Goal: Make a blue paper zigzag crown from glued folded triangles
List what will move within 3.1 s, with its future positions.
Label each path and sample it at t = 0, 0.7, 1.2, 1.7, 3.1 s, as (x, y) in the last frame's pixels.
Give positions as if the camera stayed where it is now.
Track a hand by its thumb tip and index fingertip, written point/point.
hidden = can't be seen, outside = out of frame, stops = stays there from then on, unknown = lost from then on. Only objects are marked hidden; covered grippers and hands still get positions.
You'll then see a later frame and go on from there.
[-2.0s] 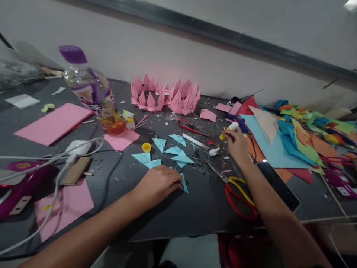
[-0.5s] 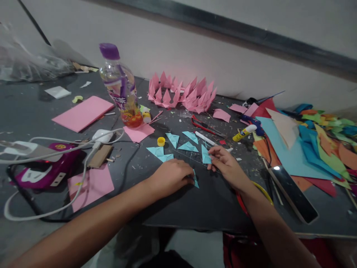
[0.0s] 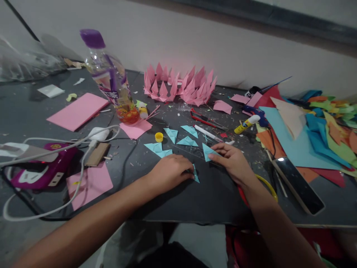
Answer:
blue zigzag paper strip: (167, 153) (167, 153) (168, 154) (169, 155) (173, 159)
folded blue paper triangle: (208, 153) (216, 161) (208, 179) (206, 184) (202, 178)
left hand: (192, 177)/(191, 175) (192, 178)/(191, 174) (194, 176)/(194, 175) (194, 177)/(193, 177) (196, 190)/(196, 181)
right hand: (207, 156)/(211, 149) (214, 158)/(211, 144) (205, 174)/(200, 173) (202, 176)/(195, 176) (202, 179)/(196, 176)

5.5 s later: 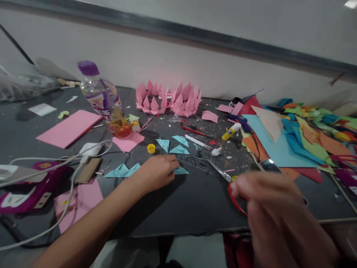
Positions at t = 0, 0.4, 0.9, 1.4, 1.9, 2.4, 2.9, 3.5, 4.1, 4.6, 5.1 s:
yellow glue stick: (231, 132) (231, 131) (239, 125) (238, 135) (193, 163) (191, 163) (191, 161) (191, 164) (235, 124) (230, 131) (231, 132)
blue zigzag paper strip: (136, 169) (136, 169) (140, 170) (147, 168) (149, 166) (149, 166) (149, 165) (149, 165) (148, 163) (143, 165) (142, 165)
left hand: (172, 172)/(177, 171) (180, 171)/(175, 173) (180, 175)/(180, 173) (178, 177)/(177, 181) (175, 176)/(175, 179) (176, 177)/(174, 178) (178, 179)/(174, 180) (178, 178)/(173, 179) (178, 175)/(177, 177) (180, 172)/(179, 171) (178, 154)/(181, 151)

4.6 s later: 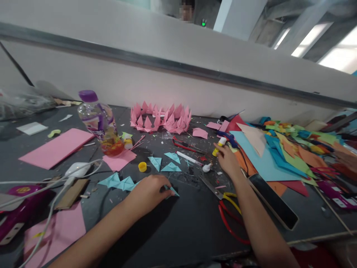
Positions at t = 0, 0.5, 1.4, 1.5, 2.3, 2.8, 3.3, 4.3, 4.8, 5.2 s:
blue zigzag paper strip: (133, 185) (133, 185) (133, 185) (133, 185) (133, 184) (137, 184) (141, 183) (146, 186) stops
folded blue paper triangle: (171, 167) (176, 167) (183, 175) (184, 176) (181, 190) (181, 192) (182, 192) (182, 188) (181, 188) (185, 192)
left hand: (171, 190)/(171, 190) (170, 172)/(173, 168) (178, 182)/(182, 185) (180, 186)/(181, 186) (168, 192)/(172, 194) (168, 191)/(172, 192) (170, 191)/(173, 192) (171, 211)/(176, 199) (171, 203)/(172, 204) (179, 200)/(178, 197)
right hand: (218, 151)/(213, 144) (219, 154)/(214, 149) (183, 180)/(183, 175) (184, 181)/(186, 177) (183, 192)/(180, 192) (182, 189)/(178, 194) (184, 189)/(178, 197) (186, 203)/(177, 198) (187, 209)/(177, 200) (195, 179)/(193, 182)

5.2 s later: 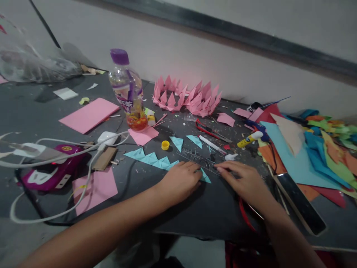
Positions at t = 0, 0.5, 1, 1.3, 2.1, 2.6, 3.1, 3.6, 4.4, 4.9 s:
yellow glue stick: (249, 139) (249, 139) (264, 133) (260, 145) (213, 157) (210, 166) (209, 160) (203, 157) (188, 154) (178, 157)
blue zigzag paper strip: (166, 164) (165, 163) (167, 164) (167, 164) (175, 170) (172, 170) (170, 167) (168, 167) (168, 165) (165, 164)
folded blue paper triangle: (205, 177) (204, 177) (204, 176) (204, 176) (204, 174) (201, 176) (199, 169) (198, 172) hidden hidden
left hand: (199, 183)/(198, 180) (198, 177)/(199, 176) (197, 183)/(196, 187) (190, 183)/(190, 185) (164, 157)/(166, 154) (164, 167)/(165, 170) (167, 170)/(170, 172) (164, 181)/(163, 167) (166, 167)/(171, 164) (165, 167)/(168, 168)
right hand: (221, 167)/(217, 170) (242, 143)/(246, 143) (259, 138)/(264, 130) (260, 148)/(254, 136) (204, 162)/(200, 163) (202, 172)/(198, 168) (199, 166)/(195, 163) (194, 164)/(191, 160) (180, 160)/(180, 163) (172, 164)/(172, 164)

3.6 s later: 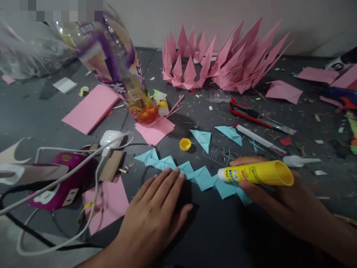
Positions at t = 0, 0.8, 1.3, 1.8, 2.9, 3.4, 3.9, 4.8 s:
yellow glue stick: (256, 173) (223, 162) (207, 166) (224, 171) (281, 163) (247, 172) (234, 178) (311, 177)
blue zigzag paper strip: (190, 173) (191, 169) (187, 170) (189, 174) (205, 182) (213, 185) (210, 191) (215, 196)
folded blue paper triangle: (244, 197) hidden hidden hidden (242, 188) hidden hidden (245, 194)
left hand: (188, 202)/(184, 179) (188, 177)/(194, 170) (187, 178)/(191, 180) (195, 182)/(192, 182) (192, 172)/(203, 174) (204, 182)/(207, 183) (204, 184)/(205, 178) (215, 182)/(202, 175)
right hand: (237, 183)/(228, 171) (211, 171)/(209, 172) (197, 178)/(197, 173) (209, 175)/(202, 163) (267, 169)/(255, 156) (234, 184)/(227, 171) (223, 190)/(215, 179) (268, 172)/(273, 162)

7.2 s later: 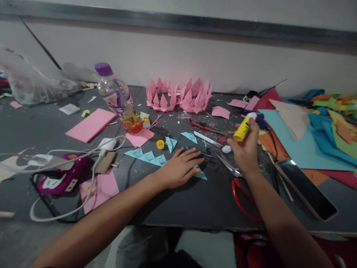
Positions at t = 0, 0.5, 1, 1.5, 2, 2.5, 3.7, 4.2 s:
blue zigzag paper strip: (162, 161) (161, 164) (161, 164) (161, 164) (162, 169) (171, 163) (173, 150) (178, 155)
folded blue paper triangle: (201, 174) (200, 173) (200, 173) (200, 173) (197, 171) (209, 167) hidden hidden
left hand: (200, 173)/(204, 163) (196, 175)/(198, 176) (190, 174)/(194, 176) (177, 160)/(176, 159) (160, 170)/(161, 160) (170, 163)/(173, 163) (170, 154)/(170, 149) (173, 157)/(177, 157)
right hand: (229, 137)/(245, 118) (242, 133)/(254, 130) (237, 133)/(247, 127) (253, 136)/(251, 132) (192, 173)/(191, 167) (196, 171)/(194, 167) (212, 154)/(207, 156) (206, 163)/(204, 160)

